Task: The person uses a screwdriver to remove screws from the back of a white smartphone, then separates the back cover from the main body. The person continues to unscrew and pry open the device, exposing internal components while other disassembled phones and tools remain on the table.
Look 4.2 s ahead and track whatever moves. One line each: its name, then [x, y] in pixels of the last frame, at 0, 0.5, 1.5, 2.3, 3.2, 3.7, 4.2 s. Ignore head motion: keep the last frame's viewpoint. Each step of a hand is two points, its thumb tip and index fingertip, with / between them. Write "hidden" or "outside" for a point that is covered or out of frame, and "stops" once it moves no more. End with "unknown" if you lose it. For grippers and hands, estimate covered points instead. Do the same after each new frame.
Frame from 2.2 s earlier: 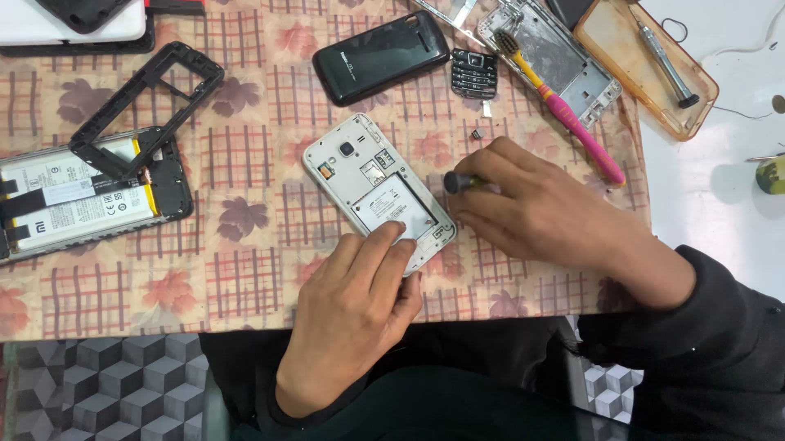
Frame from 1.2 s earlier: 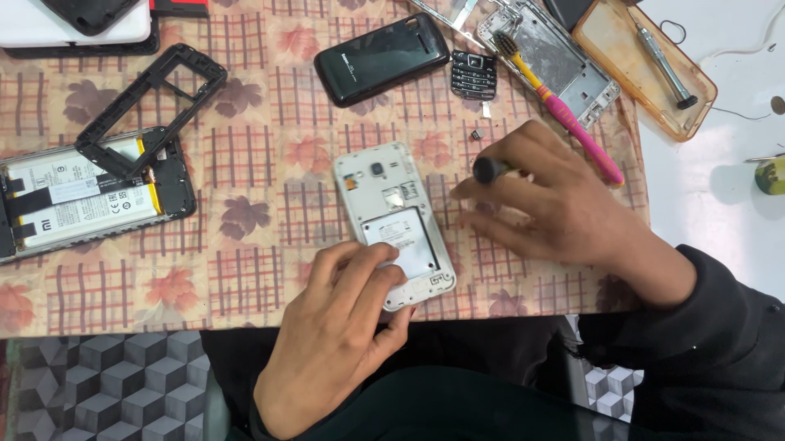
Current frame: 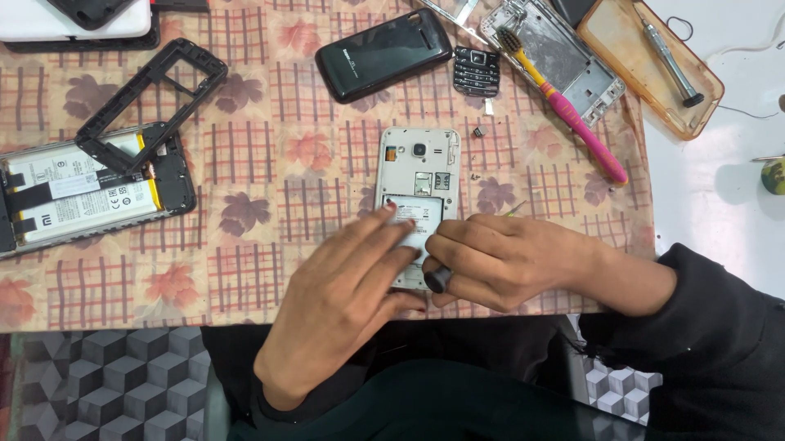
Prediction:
black and green screwdriver: [459, 266] [453, 254] [500, 195] [469, 232] [458, 246] [457, 247] [466, 236]
left hand: [419, 304]/[406, 251] [407, 278]/[410, 254] [411, 301]/[403, 260] [444, 296]/[429, 260] [421, 296]/[407, 261] [422, 294]/[408, 257] [411, 293]/[405, 257]
right hand: [433, 291]/[464, 257] [434, 296]/[466, 255] [462, 250]/[451, 214] [466, 286]/[462, 250] [454, 290]/[457, 254] [455, 286]/[457, 253] [457, 293]/[457, 251]

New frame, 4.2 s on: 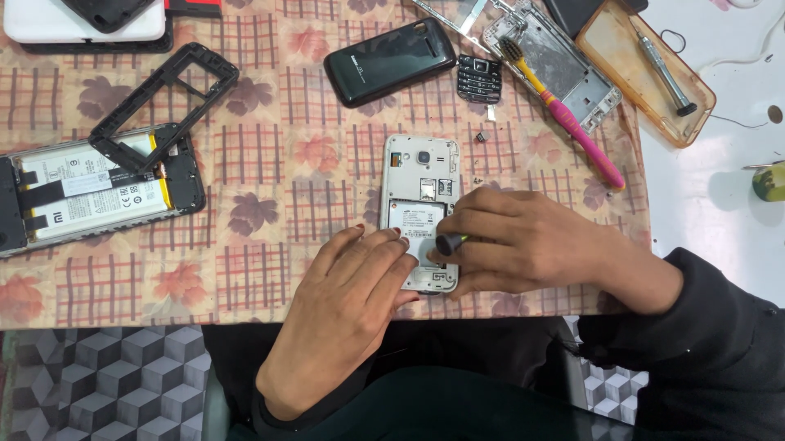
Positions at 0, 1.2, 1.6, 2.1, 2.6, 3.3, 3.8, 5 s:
white smartphone: [420, 214] [415, 225] [415, 224] [424, 228] [403, 233] [385, 217] [384, 221] [386, 225]
black and green screwdriver: [467, 240] [474, 188] [474, 199] [521, 155] [496, 151] [481, 203] [474, 202] [479, 212]
left hand: [413, 296]/[407, 261] [390, 304]/[395, 266] [393, 302]/[395, 263] [406, 317]/[402, 273] [416, 298]/[378, 266] [421, 258]/[399, 235] [428, 258]/[400, 234] [425, 250]/[400, 234]
right hand: [458, 296]/[459, 255] [469, 211]/[458, 191] [474, 210]/[471, 202] [484, 195]/[487, 166] [469, 203]/[461, 174] [471, 223]/[467, 209] [474, 212]/[460, 204] [467, 220]/[453, 206]

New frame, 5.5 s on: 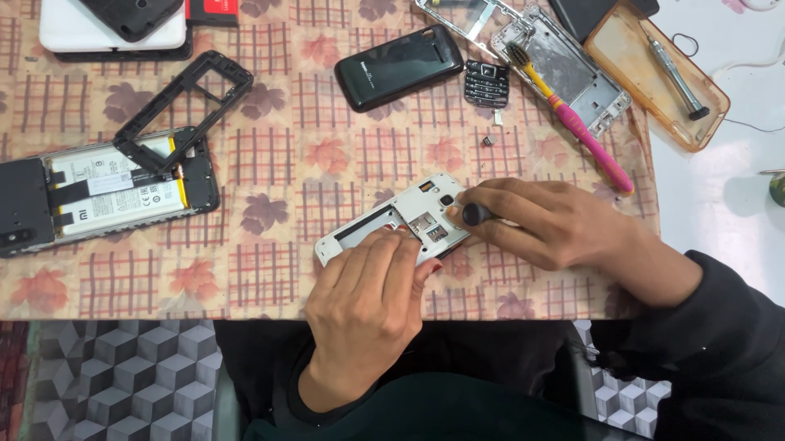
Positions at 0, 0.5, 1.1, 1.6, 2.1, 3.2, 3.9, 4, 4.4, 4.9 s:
white smartphone: [395, 232] [390, 234] [392, 233] [395, 229] [401, 216] [395, 228] [418, 247] [411, 243] [409, 238] [419, 236]
black and green screwdriver: [494, 217] [477, 219] [491, 209] [482, 205] [518, 170] [514, 164] [512, 157] [520, 153] [493, 169] [502, 158]
left hand: [435, 255]/[407, 241] [430, 263]/[404, 246] [429, 265]/[407, 247] [433, 265]/[409, 245] [406, 251]/[407, 232] [361, 254]/[347, 223] [428, 308]/[427, 293] [417, 304]/[421, 285] [402, 305]/[411, 284] [414, 300]/[418, 274]
right hand: [477, 234]/[470, 217] [479, 212]/[491, 215] [490, 219]/[476, 207] [497, 217]/[476, 210] [488, 209]/[472, 154] [461, 214]/[484, 196] [483, 193]/[473, 174] [503, 186]/[474, 163] [472, 204]/[449, 175] [472, 216]/[467, 173]

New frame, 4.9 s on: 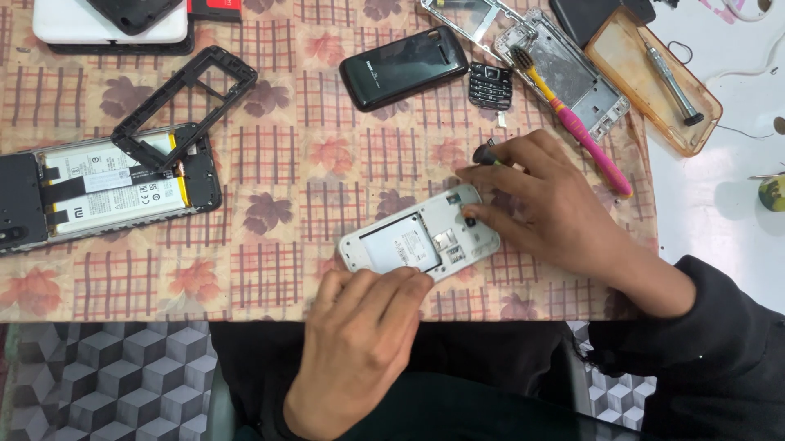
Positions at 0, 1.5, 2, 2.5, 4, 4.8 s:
white smartphone: [420, 238] [449, 228] [447, 228] [441, 224] [435, 216] [421, 231]
black and green screwdriver: [503, 160] [501, 357] [480, 353] [454, 340] [472, 316] [449, 323]
left hand: [414, 302]/[419, 276] [442, 320]/[422, 267] [440, 320]/[420, 270] [424, 310]/[407, 264] [425, 298]/[421, 259] [400, 301]/[392, 265]
right hand: [472, 218]/[467, 175] [504, 395]/[552, 425] [484, 385]/[528, 393] [450, 344]/[453, 343] [473, 325]/[461, 320] [462, 331]/[463, 318]

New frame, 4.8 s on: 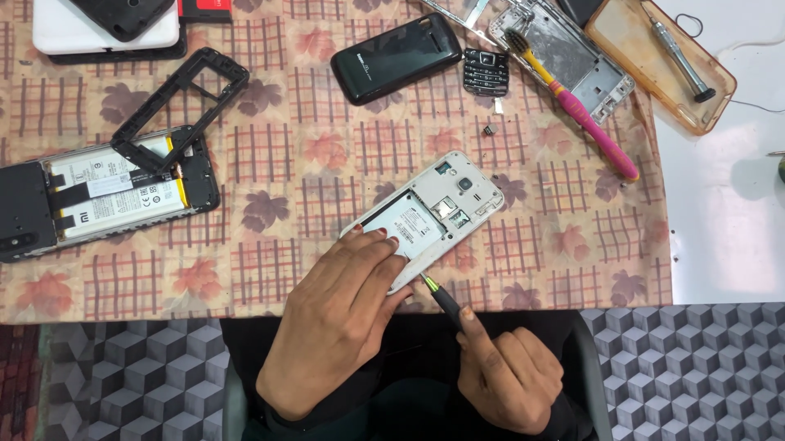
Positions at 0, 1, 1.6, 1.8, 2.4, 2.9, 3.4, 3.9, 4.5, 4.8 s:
white smartphone: [423, 223] [423, 238] [420, 232] [429, 234] [460, 224] [413, 228] stops
black and green screwdriver: [456, 315] [488, 320] [509, 328] [572, 357] [520, 382] [513, 359] [512, 353] [502, 348] [505, 335] [507, 341]
left hand: [405, 294]/[395, 259] [395, 296]/[387, 269] [396, 294]/[391, 267] [418, 300]/[402, 259] [422, 305]/[426, 266] [458, 315]/[434, 277] [463, 304]/[428, 275] [440, 285]/[440, 266] [406, 273]/[404, 251] [410, 269]/[407, 245]
right hand: [470, 322]/[469, 309] [502, 325]/[493, 324] [522, 335]/[523, 336] [556, 377]/[577, 369] [523, 411]/[529, 403] [541, 427]/[517, 381] [540, 422]/[517, 376] [514, 402]/[497, 366] [512, 372]/[500, 356] [521, 390]/[502, 363]

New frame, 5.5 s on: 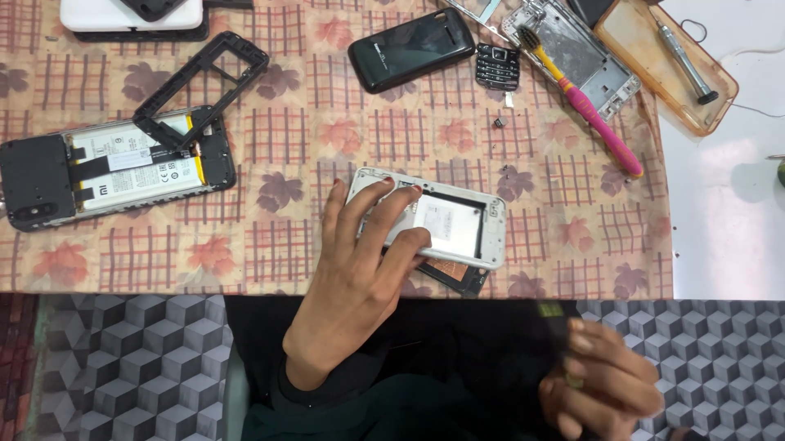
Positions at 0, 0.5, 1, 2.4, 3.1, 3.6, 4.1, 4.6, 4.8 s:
white smartphone: [426, 218] [442, 213] [450, 223] [452, 236] [458, 218] [453, 222] [457, 222] [448, 226] [450, 224]
black and green screwdriver: [563, 344] [506, 223] [508, 230] [534, 260] [503, 194] [477, 204] [473, 204] [458, 184] [461, 198]
left hand: [419, 255]/[419, 237] [412, 242]/[406, 212] [385, 251]/[410, 235] [421, 243]/[360, 173] [439, 232]/[415, 194] [444, 222]/[405, 218] [451, 225]/[409, 214] [450, 223]/[415, 216] [449, 222]/[419, 208]
right hand: [546, 413]/[550, 378] [466, 234]/[443, 203] [479, 245]/[447, 213] [449, 284]/[451, 255] [458, 219]/[438, 186] [470, 211]/[458, 191] [465, 203]/[445, 182] [455, 200]/[453, 183] [457, 208]/[449, 184]

